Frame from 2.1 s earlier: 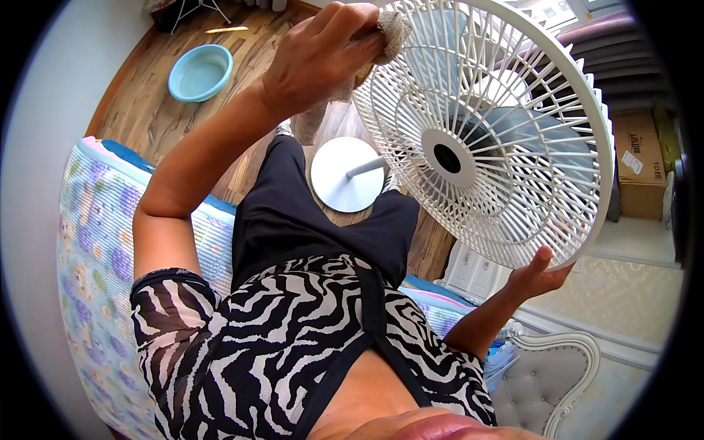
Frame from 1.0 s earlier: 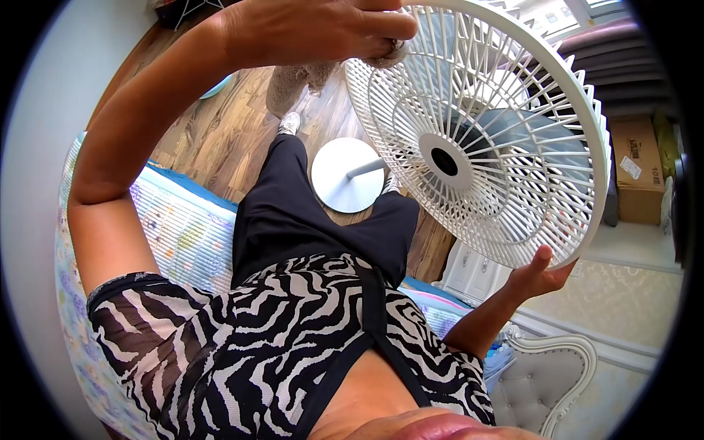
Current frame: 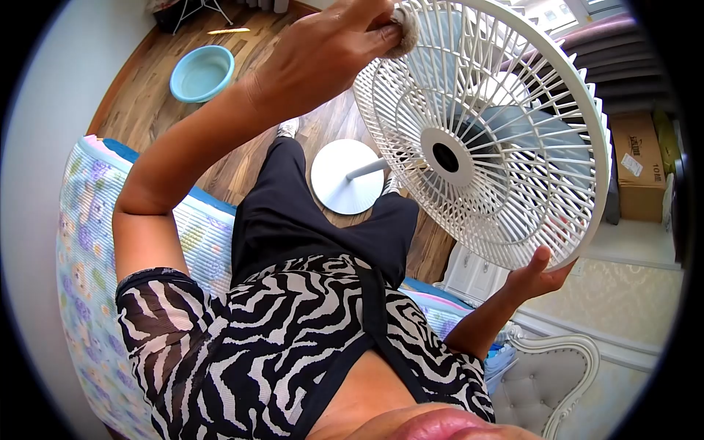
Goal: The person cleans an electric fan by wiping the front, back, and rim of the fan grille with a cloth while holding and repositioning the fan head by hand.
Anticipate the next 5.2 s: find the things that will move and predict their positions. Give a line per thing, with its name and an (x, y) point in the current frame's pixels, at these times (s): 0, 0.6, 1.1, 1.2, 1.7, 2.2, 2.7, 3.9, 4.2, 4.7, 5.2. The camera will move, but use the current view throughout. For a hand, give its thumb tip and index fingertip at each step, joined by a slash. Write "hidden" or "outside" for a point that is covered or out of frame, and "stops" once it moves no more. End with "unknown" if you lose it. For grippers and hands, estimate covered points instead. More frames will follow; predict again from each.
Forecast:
beige cloth: (398, 35) (354, 63) (359, 64) (366, 67) (359, 81) (428, 38) (365, 73) (368, 75) (377, 86) (364, 89) (387, 64)
left hand: (375, 42)/(394, 30) (381, 31)/(391, 28) (393, 33)/(390, 20) (396, 44)/(407, 29) (386, 57)/(411, 58) (396, 35)/(409, 32) (395, 32)/(408, 30) (386, 46)/(414, 54) (421, 36)/(425, 25) (424, 41)/(426, 41) (397, 17)/(429, 24)

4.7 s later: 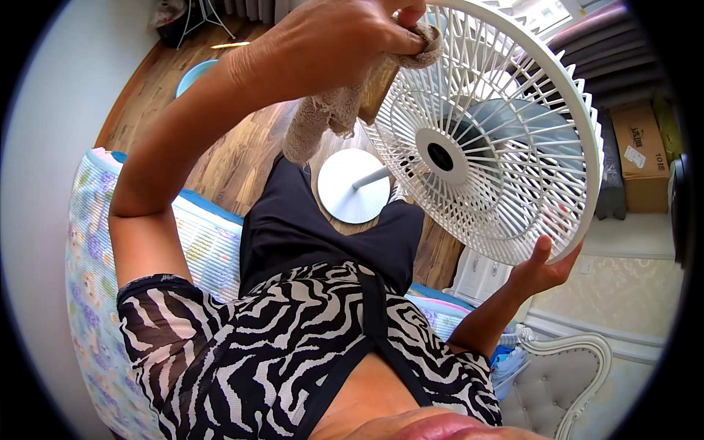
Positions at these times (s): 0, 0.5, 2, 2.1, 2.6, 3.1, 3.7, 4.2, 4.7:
beige cloth: (352, 97) (372, 71) (366, 86) (364, 84) (388, 100) (405, 87) (374, 104) (373, 106) (397, 147)
white pedestal fan: (475, 132) (477, 133) (478, 136) (477, 134) (478, 134) (481, 137) (479, 135) (477, 135) (466, 148)
left hand: (404, 47)/(406, 47) (378, 27)/(408, 31) (396, 60)/(424, 55) (395, 51)/(414, 44) (425, 75)/(430, 61) (431, 54)/(446, 43) (415, 64)/(437, 57) (369, 74)/(388, 63) (393, 130)/(411, 114)
right hand: (549, 233)/(580, 218) (549, 236)/(577, 219) (548, 236)/(583, 220) (546, 235)/(580, 220) (547, 232)/(582, 219) (547, 235)/(582, 221) (546, 229)/(583, 216) (547, 234)/(582, 217) (559, 281)/(595, 255)

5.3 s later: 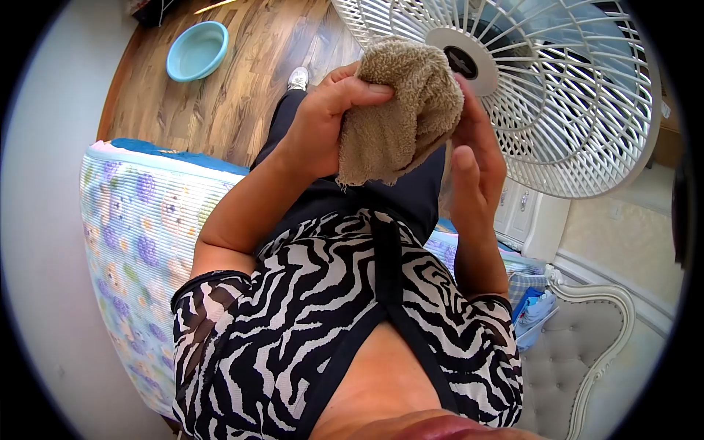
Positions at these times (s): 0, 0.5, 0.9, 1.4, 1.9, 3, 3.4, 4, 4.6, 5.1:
beige cloth: (396, 112) (389, 128) (415, 143) (416, 166) (425, 172) (434, 148) (421, 138) (442, 126) (528, 69) (588, 70)
white pedestal fan: (489, 55) (489, 55) (489, 55) (489, 55) (489, 55) (489, 55) (489, 55) (489, 55) (489, 55) (503, 31)
left hand: (379, 86)/(410, 75) (347, 107)/(373, 93) outside unknown
right hand: (477, 132)/(467, 90) (469, 108)/(445, 96) (453, 122)/(431, 116) (448, 157)/(428, 155) (447, 163)/(424, 159) (453, 128)/(438, 123) (440, 115)/(434, 105) (476, 104)/(466, 98) (606, 190)/(640, 197) (591, 180)/(626, 161)

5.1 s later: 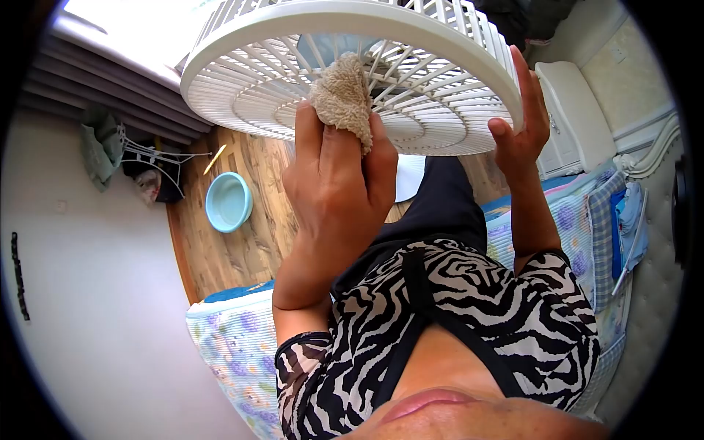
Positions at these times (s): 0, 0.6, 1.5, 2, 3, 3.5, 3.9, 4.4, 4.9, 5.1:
beige cloth: (343, 101) (338, 161) (344, 144) (338, 115) (366, 112) (370, 163) (378, 119) (369, 181) (396, 118) (390, 123)
left hand: (375, 119)/(364, 92) (329, 170)/(332, 136) (359, 146)/(347, 99) (359, 150)/(352, 143) (389, 138)/(383, 109) (380, 163)/(375, 131) (397, 152)/(392, 115) (368, 175)/(361, 188) (409, 152)/(412, 114) (405, 150)/(404, 121)
right hand: (485, 123)/(515, 50) (482, 127)/(513, 58) (479, 128)/(511, 63) (475, 130)/(511, 68) stops

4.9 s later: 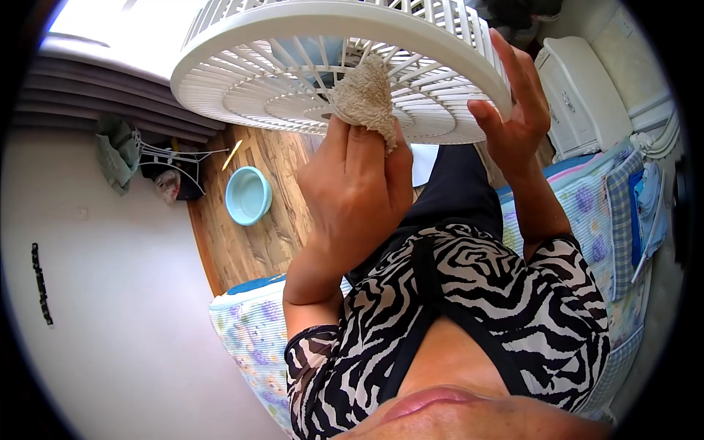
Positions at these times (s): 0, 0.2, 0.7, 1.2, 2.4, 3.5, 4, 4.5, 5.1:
beige cloth: (365, 101) (359, 107) (358, 144) (369, 112) (380, 176) (363, 175) (331, 191) (238, 187) (241, 188)
white pedestal fan: (342, 68) (343, 70) (349, 70) (353, 69) (368, 76) (348, 60) (332, 66) (339, 71) (309, 85)
left hand: (384, 134)/(380, 96) (377, 133)/(373, 104) (375, 161)/(373, 133) (392, 130)/(385, 94) (369, 163)/(362, 180) (353, 178)/(355, 160) (310, 179)/(322, 161) (196, 165)/(203, 162) (223, 143)/(217, 138)
right hand: (466, 107)/(493, 37) (457, 104)/(490, 38) (466, 112)/(491, 37) (459, 108)/(492, 38) (454, 122)/(496, 59) (492, 100)/(509, 57) (505, 91)/(519, 72) (512, 72)/(524, 61) (514, 66)/(527, 47)

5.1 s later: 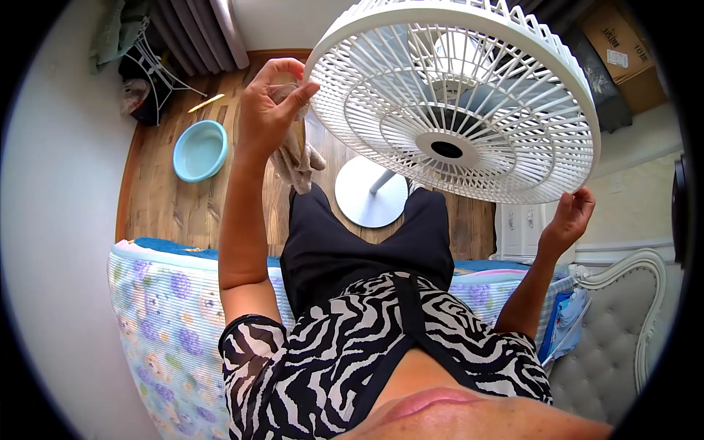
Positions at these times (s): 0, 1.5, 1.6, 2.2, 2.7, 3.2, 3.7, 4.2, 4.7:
beige cloth: (293, 143) (298, 126) (309, 130) (482, 195) (556, 233) (560, 234) (557, 235) (556, 235) (535, 240)
white pedestal fan: (453, 108) (452, 109) (466, 108) (540, 151) (571, 178) (566, 184) (571, 193) (569, 196) (513, 173)
left hand: (317, 83)/(306, 73) (320, 82)/(308, 71) (320, 78)/(309, 65) (491, 156)/(490, 151) (556, 203)/(574, 198) (562, 202)/(574, 197) stops
right hand: (566, 193)/(577, 186) (564, 191)/(573, 185) (563, 192)/(574, 187) (557, 212)/(571, 210) (554, 217)/(570, 213) (536, 222)/(551, 217) (548, 221)/(560, 219) (564, 218)/(553, 216) (471, 193)/(444, 185)

